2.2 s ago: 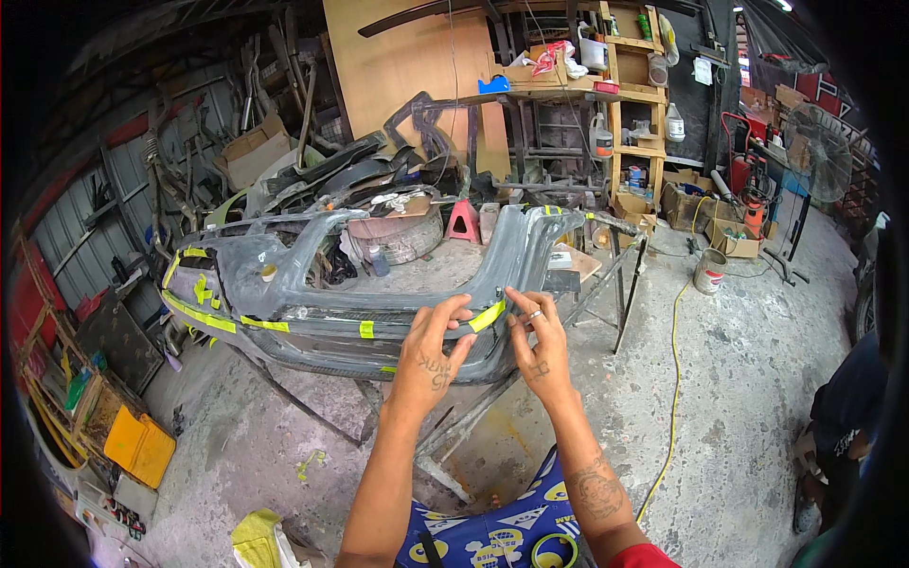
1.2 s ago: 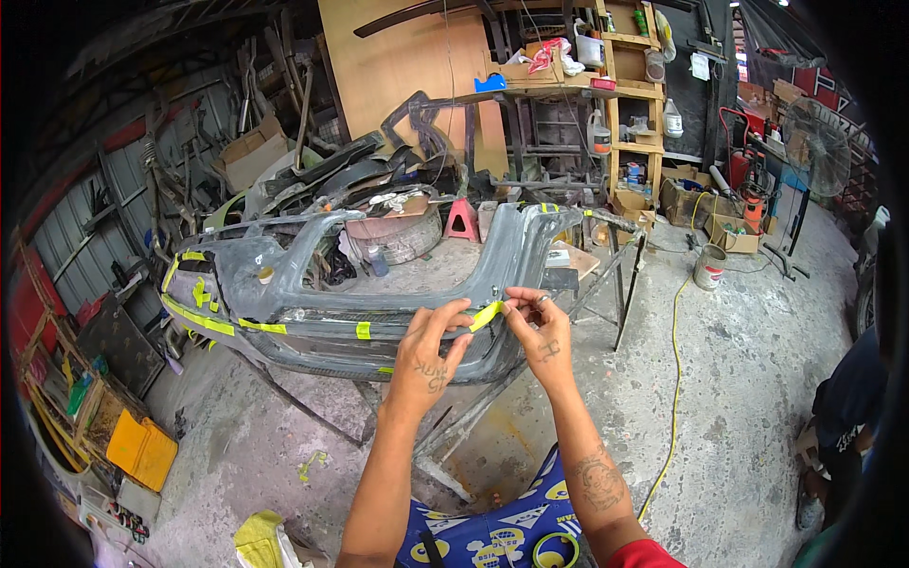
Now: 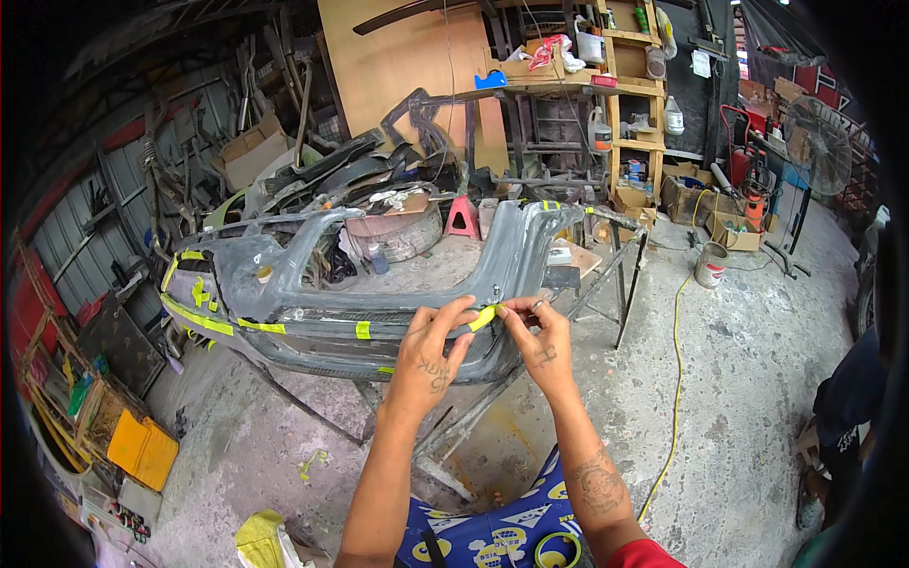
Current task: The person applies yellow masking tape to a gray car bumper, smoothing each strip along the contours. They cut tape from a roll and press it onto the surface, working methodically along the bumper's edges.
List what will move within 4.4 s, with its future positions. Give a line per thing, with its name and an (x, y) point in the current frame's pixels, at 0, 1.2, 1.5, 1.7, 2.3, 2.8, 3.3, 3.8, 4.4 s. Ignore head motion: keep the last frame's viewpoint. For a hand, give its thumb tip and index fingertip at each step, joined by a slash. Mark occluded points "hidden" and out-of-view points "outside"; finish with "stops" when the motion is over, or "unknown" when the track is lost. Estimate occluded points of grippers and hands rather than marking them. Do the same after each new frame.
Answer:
short yellow masking tape strip: (483, 318) (499, 330) (489, 315) (485, 315) (479, 312) (482, 317) (482, 316) (472, 316) (484, 319)
left hand: (470, 339)/(468, 299) (468, 339)/(456, 296) (460, 334)/(459, 296) (456, 330)/(458, 297) (461, 331)/(465, 300) (462, 333)/(470, 302) (460, 332)/(465, 302) (441, 331)/(446, 305) (194, 294)/(192, 288)
right hand: (503, 313)/(506, 307) (520, 330)/(522, 330) (506, 321)/(512, 320) (501, 322)/(508, 322) (490, 320)/(500, 318) (489, 331)/(497, 327) (487, 335)/(495, 329) (482, 333)/(490, 326) (500, 329)/(505, 324)

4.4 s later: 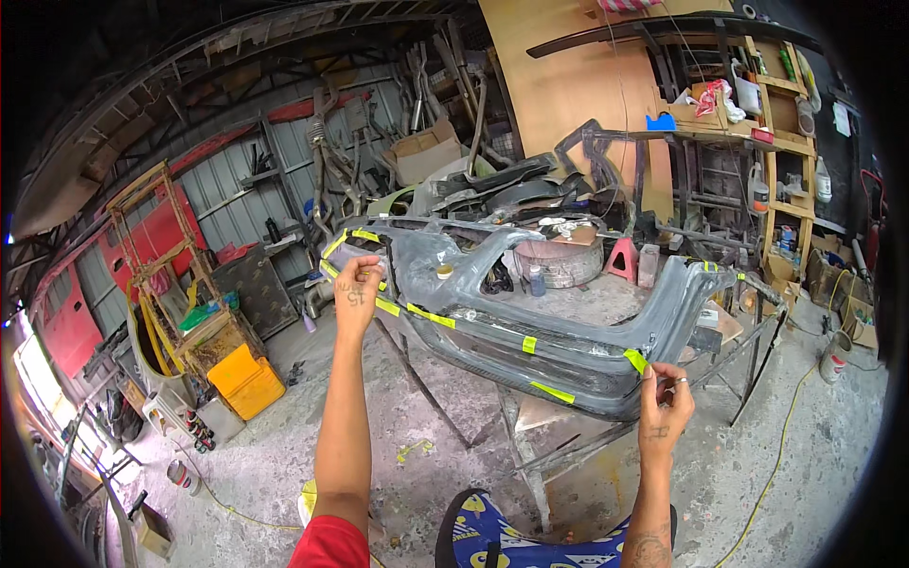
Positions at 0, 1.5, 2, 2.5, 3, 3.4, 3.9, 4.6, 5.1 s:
thin metal blade tool: hidden hidden (576, 474) (604, 452) (580, 374) stops
left hand: (376, 269)/(374, 264) (547, 466)/(546, 466) (573, 480)/(572, 478) (566, 487)/(568, 464) (550, 387)/(554, 376) (561, 386)/(567, 375) (567, 390)/(574, 382) (559, 382)/(567, 374) (566, 382)/(572, 374)
right hand: (646, 373)/(651, 370) (595, 467)/(603, 460) (583, 476)/(586, 476) (618, 450)/(617, 455) (643, 385)/(653, 380) (637, 374)/(641, 370) stops

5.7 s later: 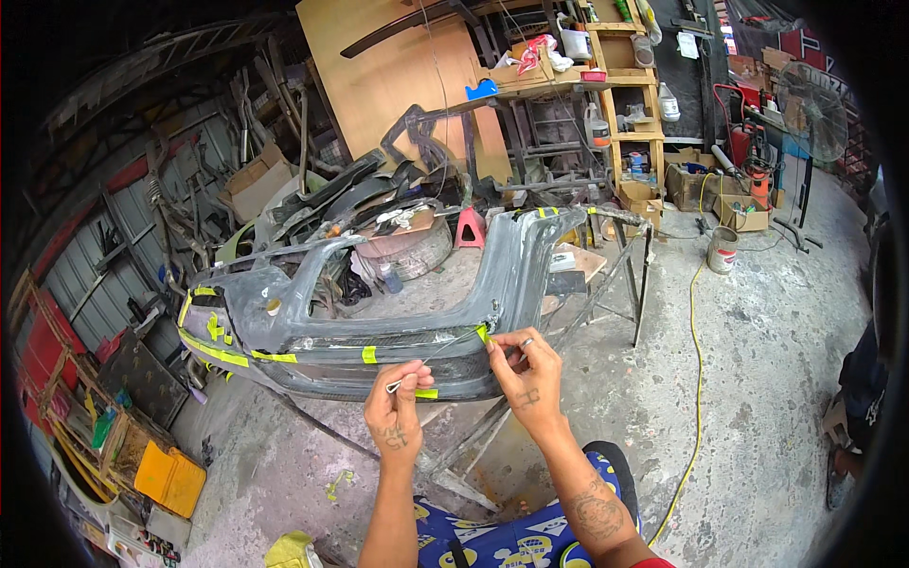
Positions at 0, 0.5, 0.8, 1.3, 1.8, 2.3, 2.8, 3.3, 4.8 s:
right hand: (493, 348)/(497, 342) (492, 348)/(496, 342) (491, 348)/(494, 340) (490, 347)/(493, 341) (493, 342)/(496, 342) (493, 341)/(494, 344) (496, 341)/(496, 347) (496, 341)/(497, 345) (497, 344)/(515, 338)

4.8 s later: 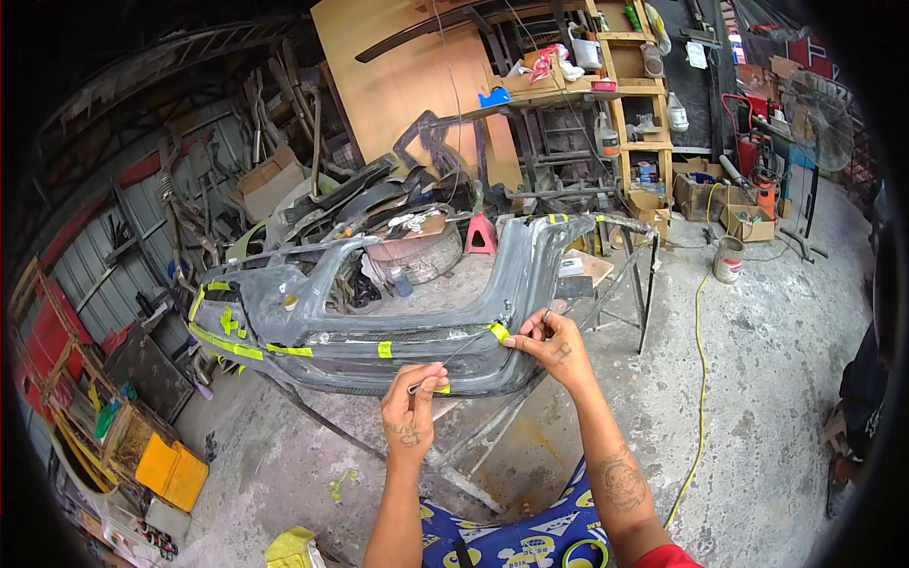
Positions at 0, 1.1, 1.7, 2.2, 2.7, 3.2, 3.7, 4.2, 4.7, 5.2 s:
short yellow masking tape strip: (500, 332) (492, 332) (491, 332) (491, 333) (488, 333) (491, 333) (495, 334) (497, 332) (509, 335) (669, 463)
thin metal blade tool: (450, 359) (465, 244) (475, 267) (487, 276) (497, 274) (503, 275) (491, 266) (362, 440) (377, 461) (381, 455)
left hand: (431, 378)/(437, 367) (433, 225)/(430, 231) (474, 218)/(464, 235) (503, 231)/(482, 244) (524, 240)/(499, 247) (530, 246)/(503, 251) (496, 211)/(471, 228) (323, 399)/(336, 409) (335, 480)/(340, 478) (368, 485)/(371, 476)
right hand: (507, 343)/(525, 338) (501, 341)/(526, 338) (501, 342)/(525, 339) (500, 343)/(524, 340) (498, 344)/(521, 339) (500, 342)/(523, 340) (506, 345)/(518, 335) (508, 347)/(513, 339) (524, 347)/(522, 347) (658, 456)/(671, 452)

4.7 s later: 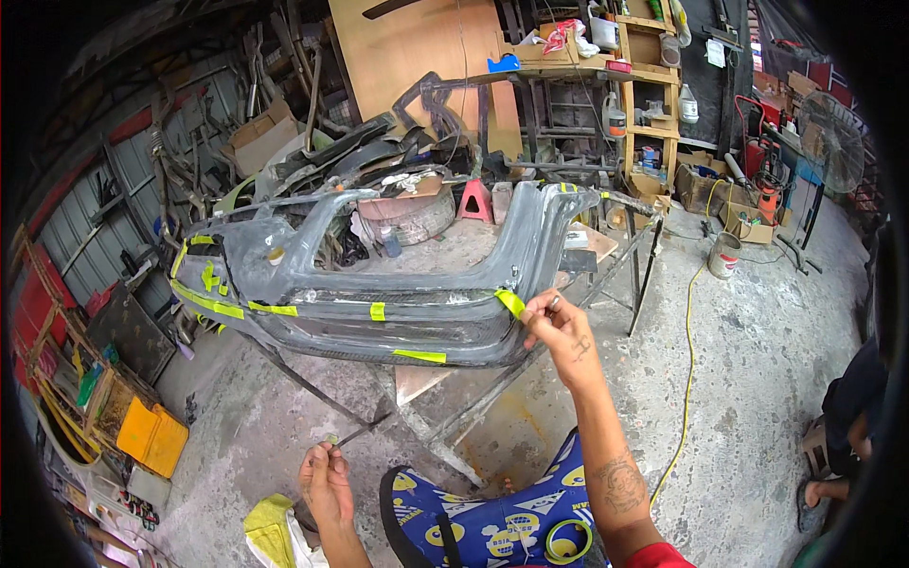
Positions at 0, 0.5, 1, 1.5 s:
short yellow masking tape strip: (511, 302) (651, 449) hidden hidden
thin metal blade tool: (361, 430) (365, 423) (374, 428) (383, 416)
left hand: (315, 451)/(321, 448) (351, 456)/(354, 446) (385, 421)/(374, 405) (397, 417)/(375, 401)
right hand: (526, 316)/(524, 316) (640, 441)/(654, 438) (626, 475)/(626, 471) outside/(568, 564)

